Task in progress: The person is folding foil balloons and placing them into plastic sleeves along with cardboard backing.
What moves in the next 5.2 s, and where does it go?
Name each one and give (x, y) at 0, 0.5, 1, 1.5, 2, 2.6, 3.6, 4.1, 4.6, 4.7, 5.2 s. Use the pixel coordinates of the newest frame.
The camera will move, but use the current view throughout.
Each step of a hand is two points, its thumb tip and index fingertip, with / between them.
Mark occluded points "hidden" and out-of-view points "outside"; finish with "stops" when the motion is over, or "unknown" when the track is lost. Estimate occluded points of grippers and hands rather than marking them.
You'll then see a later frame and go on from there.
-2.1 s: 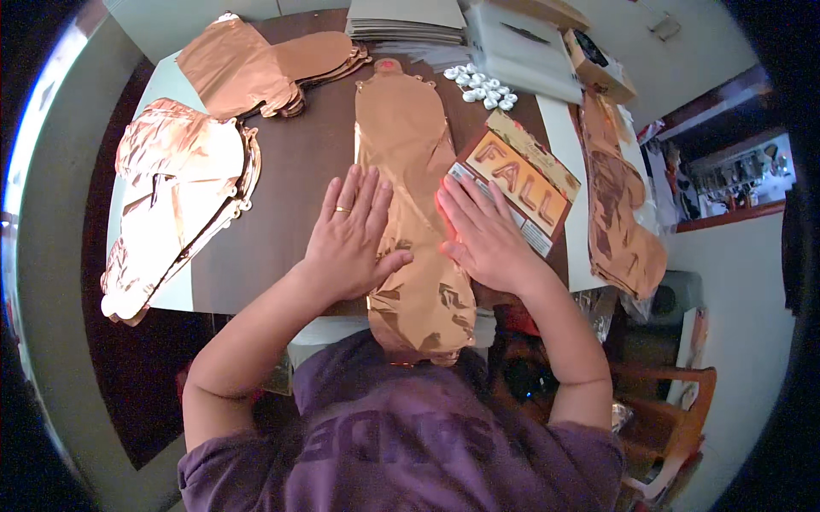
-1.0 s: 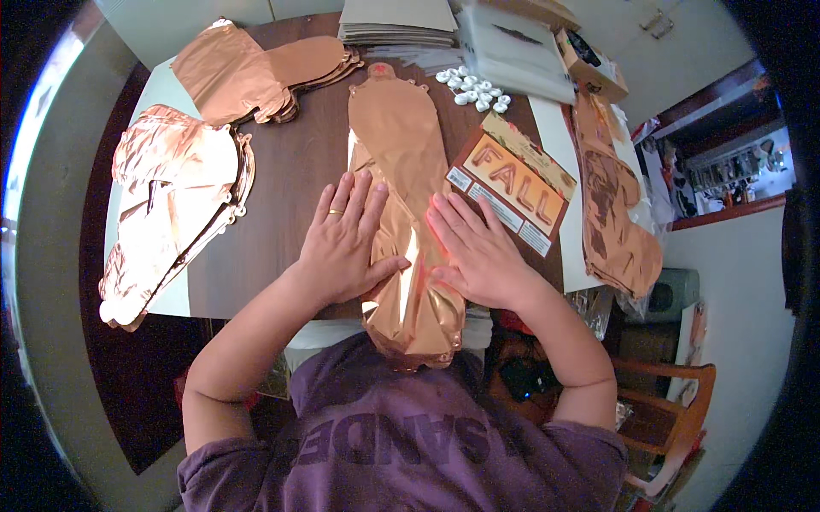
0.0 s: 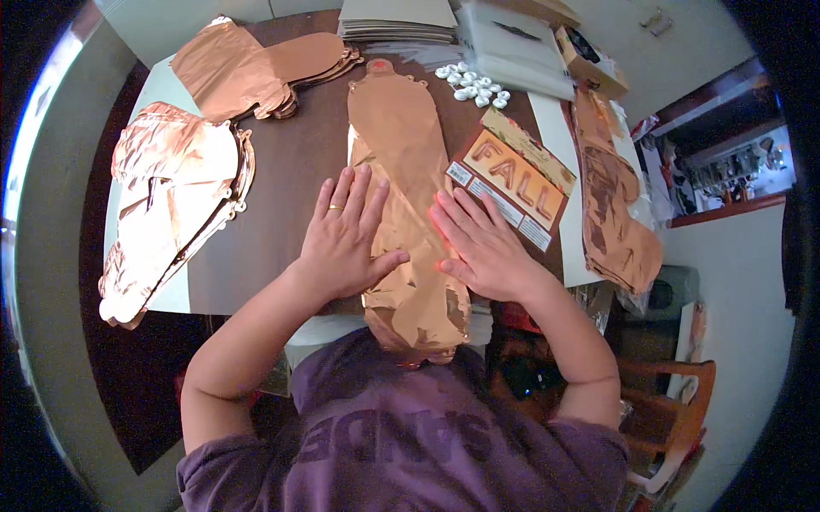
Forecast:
long stack of rose-gold foil balloons: (405, 211) (405, 210) (402, 213) (399, 210) (402, 207) (400, 216) (403, 139) (404, 148) (403, 147) (402, 147) (404, 226)
cardboard backing card printed FALL: (512, 178) (512, 178) (512, 178) (512, 178) (512, 178) (515, 229) (405, 214) (412, 225) stops
left hand: (403, 254)/(380, 181) (408, 244)/(385, 168) (450, 178)/(439, 131) (443, 166)/(435, 127) (427, 158)/(426, 110) (369, 339)/(382, 276) (349, 310)/(363, 280) (355, 305)/(370, 272) (360, 305)/(372, 277) (358, 297)/(365, 276) (410, 322)/(440, 292)
right hand: (441, 264)/(438, 206) (440, 254)/(442, 200) (435, 255)/(440, 202) (441, 305)/(446, 245) (457, 313)/(459, 251) (531, 298)/(537, 262) (451, 302)/(442, 287) (450, 323)/(440, 305) (457, 304)/(451, 290) (456, 300)/(458, 287) (452, 272)/(450, 224)

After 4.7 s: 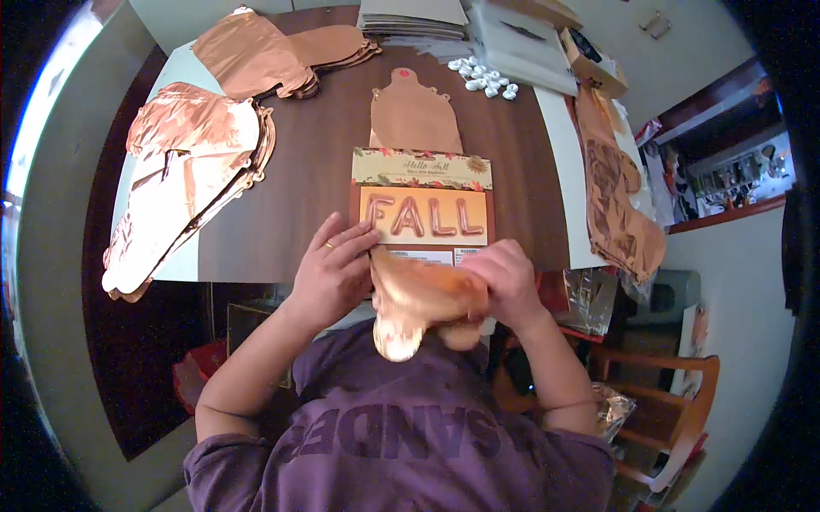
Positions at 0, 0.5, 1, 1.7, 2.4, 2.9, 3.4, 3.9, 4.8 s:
long stack of rose-gold foil balloons: (416, 131) (416, 204) (420, 195) (421, 196) (423, 141) (427, 144) (423, 133) (419, 220) (426, 220)
cardboard backing card printed FALL: (422, 210) (421, 208) (422, 205) (430, 188) (428, 233) (424, 236) (422, 232) (420, 241) (416, 246)
left hand: (369, 272)/(377, 250) (419, 297)/(450, 265) (415, 301)/(450, 245) (416, 301)/(449, 243) (336, 302)/(337, 286) (425, 274)/(436, 221) (416, 273)/(433, 221) (376, 252)/(368, 223) (404, 263)/(415, 184)
right hand: (464, 278)/(467, 264) (461, 251)/(460, 201) (480, 175)/(492, 138) (486, 173)/(480, 167) (486, 208)/(483, 206) (463, 149)/(474, 141) (443, 172)/(445, 162) (458, 243)/(444, 220) (472, 195)/(466, 186)

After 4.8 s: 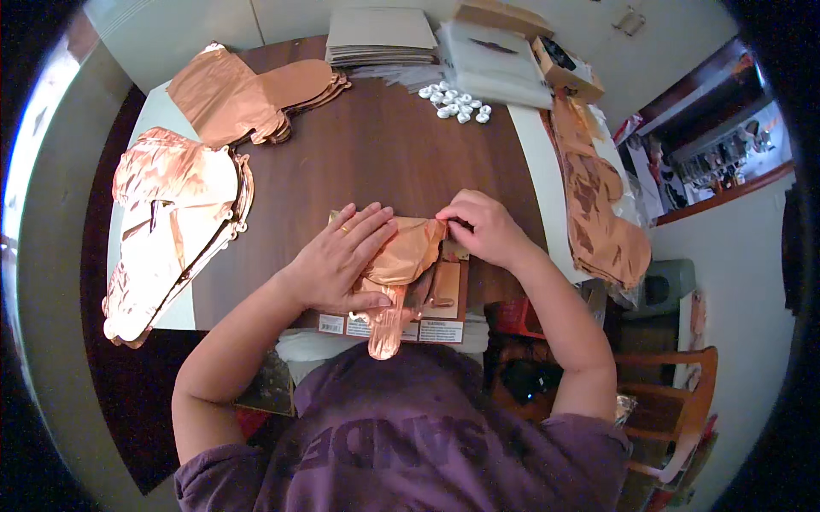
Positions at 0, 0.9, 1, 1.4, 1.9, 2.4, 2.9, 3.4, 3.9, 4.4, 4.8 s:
long stack of rose-gold foil balloons: (405, 256) (405, 170) (404, 159) (399, 176) (401, 174) (403, 163) (403, 163) (392, 250) (402, 258) (392, 251) (409, 282)
cardboard backing card printed FALL: (400, 279) (389, 274) (390, 274) (388, 272) (391, 272) (390, 263) (391, 261) (389, 261) (392, 266) (394, 267) (411, 304)
left hand: (388, 300)/(392, 221) (349, 262)/(342, 199) (375, 282)/(376, 227) (387, 291)/(390, 242) (392, 283)/(396, 239) (391, 275)/(397, 228) (391, 274)/(397, 225) (361, 268)/(365, 224) (394, 295)/(400, 221) (376, 293)/(370, 218) (399, 336)/(380, 262)
right hand: (450, 225)/(443, 217) (437, 202)/(445, 195) (439, 195)/(452, 187) (441, 230)/(435, 218) (435, 163)/(443, 168) (428, 176)/(426, 175) (424, 188)/(426, 186) (441, 245)/(420, 229) (430, 255)/(422, 219) (402, 273)/(415, 209) (421, 362)/(409, 298)

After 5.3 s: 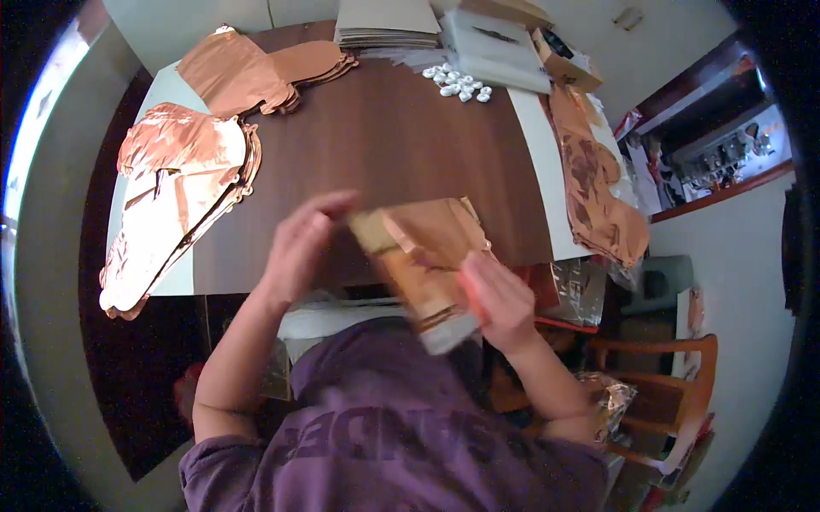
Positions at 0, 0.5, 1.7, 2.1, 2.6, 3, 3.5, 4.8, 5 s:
long stack of rose-gold foil balloons: (436, 250) (444, 222) (407, 221) (416, 225) (416, 227) (419, 227) (422, 220) (428, 208) (428, 209)
cardboard backing card printed FALL: (425, 269) (460, 235) (424, 233) (422, 235) (422, 238) (425, 237) (428, 233) (433, 225) (433, 225)
left hand: (332, 224)/(350, 201) (428, 268)/(415, 204) (382, 277)/(393, 244) (369, 281)/(382, 261) (367, 278)/(379, 262) (378, 273)/(366, 251) (388, 248)/(369, 215) (375, 257)/(394, 240) (368, 264)/(390, 243)
right hand: (471, 287)/(471, 260) (451, 252)/(461, 229) unknown

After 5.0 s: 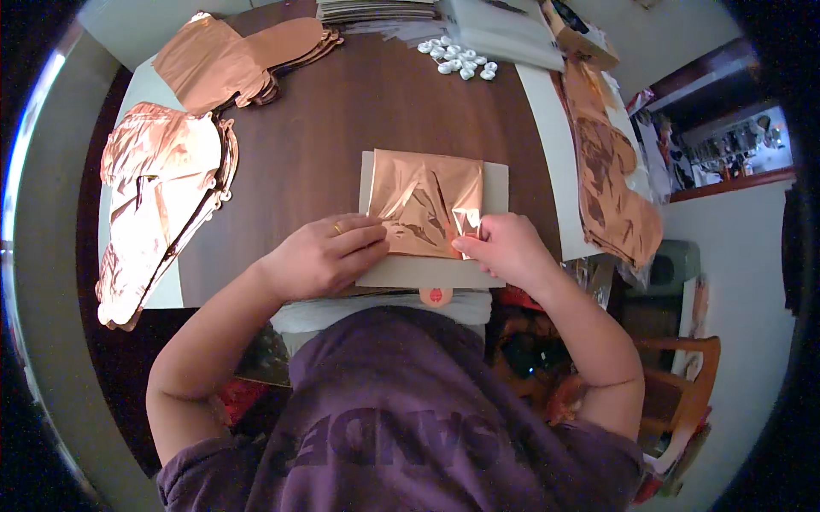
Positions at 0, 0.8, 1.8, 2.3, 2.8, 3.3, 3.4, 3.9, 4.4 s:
left hand: (360, 268)/(383, 245) (356, 282)/(381, 247) (358, 286)/(381, 247) (361, 252)/(380, 228) (351, 279)/(376, 249) (368, 284)/(394, 249) (360, 288)/(388, 250) (360, 299)/(388, 261) (379, 304)/(402, 282)
right hand: (453, 244)/(472, 251) (386, 312)/(405, 247) (377, 312)/(388, 247) (380, 310)/(385, 248) unknown

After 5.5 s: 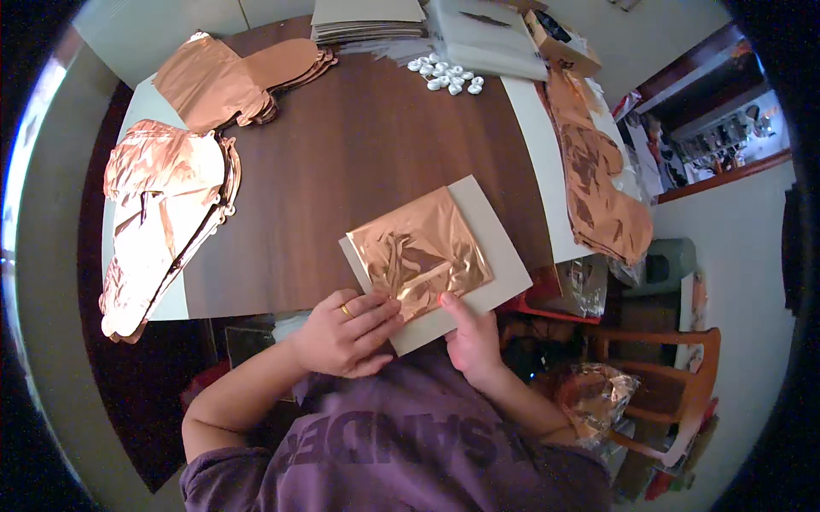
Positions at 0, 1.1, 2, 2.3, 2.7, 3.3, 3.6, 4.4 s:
long stack of rose-gold foil balloons: (419, 256) (424, 262) (455, 242) (454, 247) (450, 251) (433, 248) (426, 238) (408, 238)
cardboard backing card printed FALL: (436, 264) (446, 261) (473, 251) (469, 254) (468, 257) (450, 256) (443, 249) (434, 244)
left hand: (383, 342)/(401, 316) (452, 208)/(425, 156) (414, 276)/(401, 176) (393, 210)/(392, 179) (436, 200)/(430, 188) (415, 193)/(399, 177) (427, 262)/(405, 202) (422, 292)/(404, 206)
right hand: (445, 295)/(448, 275) (439, 301)/(452, 277) (475, 288)/(484, 265) (476, 291)/(489, 263) (470, 294)/(473, 276) (448, 283)/(453, 262) (442, 273)/(441, 264) (391, 242)/(398, 190)

